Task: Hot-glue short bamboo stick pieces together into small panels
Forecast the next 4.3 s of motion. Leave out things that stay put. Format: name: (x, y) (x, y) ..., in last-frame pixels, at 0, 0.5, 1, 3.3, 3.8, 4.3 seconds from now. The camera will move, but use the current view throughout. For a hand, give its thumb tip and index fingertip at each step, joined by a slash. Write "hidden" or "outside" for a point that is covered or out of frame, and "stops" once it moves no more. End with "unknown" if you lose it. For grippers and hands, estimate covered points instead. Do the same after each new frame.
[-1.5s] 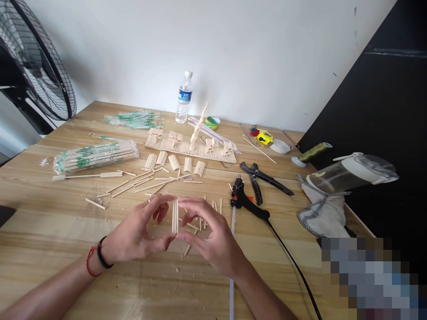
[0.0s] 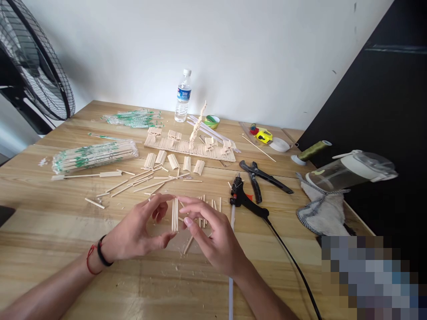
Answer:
small bamboo stick panel: (175, 215) (176, 217) (175, 213) (171, 203) stops
left hand: (171, 229)/(177, 200) (172, 231)/(178, 202) (170, 227)/(175, 199) (168, 221)/(173, 188) stops
right hand: (187, 220)/(180, 215) (190, 217)/(189, 224) (208, 227)/(204, 237) unknown

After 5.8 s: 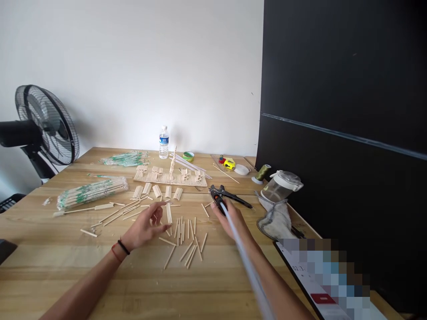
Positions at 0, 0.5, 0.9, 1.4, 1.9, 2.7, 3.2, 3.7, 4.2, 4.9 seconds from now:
black hot glue gun: (218, 198) (202, 220) (205, 229) (207, 239) (205, 239) (205, 236) (204, 234) (205, 233) (205, 231) (206, 229)
small bamboo stick panel: (169, 213) (171, 210) (172, 215) (173, 221) stops
left hand: (170, 224)/(168, 206) (170, 221)/(170, 202) (172, 227)/(175, 208) (170, 235)/(177, 214) (170, 237)/(178, 215) stops
right hand: (212, 205)/(215, 208) (196, 221)/(198, 234) (196, 231)/(198, 243) (192, 244)/(194, 237) (192, 243)/(193, 242) (191, 240)/(193, 245) (190, 238)/(195, 247) (191, 237)/(197, 246) (191, 235)/(199, 245) (192, 232)/(200, 243)

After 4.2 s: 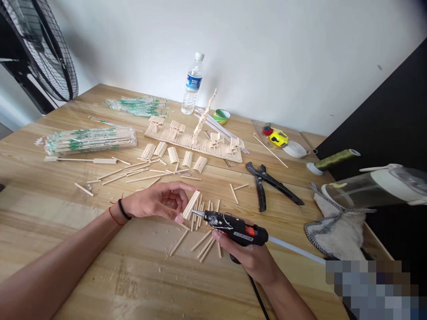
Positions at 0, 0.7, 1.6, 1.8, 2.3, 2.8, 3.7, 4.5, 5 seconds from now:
black hot glue gun: (236, 228) (238, 226) (241, 222) (242, 221) (244, 220) (266, 205) (252, 202) stops
left hand: (183, 224)/(199, 194) (184, 226)/(201, 196) (183, 227)/(201, 197) (184, 227)/(201, 197) (183, 228)/(202, 198) (185, 227)/(200, 197) (183, 223)/(198, 195) (191, 229)/(201, 199) (197, 218)/(199, 191)
right hand: (213, 229)/(222, 242) (215, 225)/(224, 240) (218, 222)/(224, 234) (219, 222)/(223, 233) (221, 220)/(224, 229) (246, 200)/(250, 209) (257, 210)/(259, 197) (219, 216)/(215, 200) (214, 217)/(219, 199)

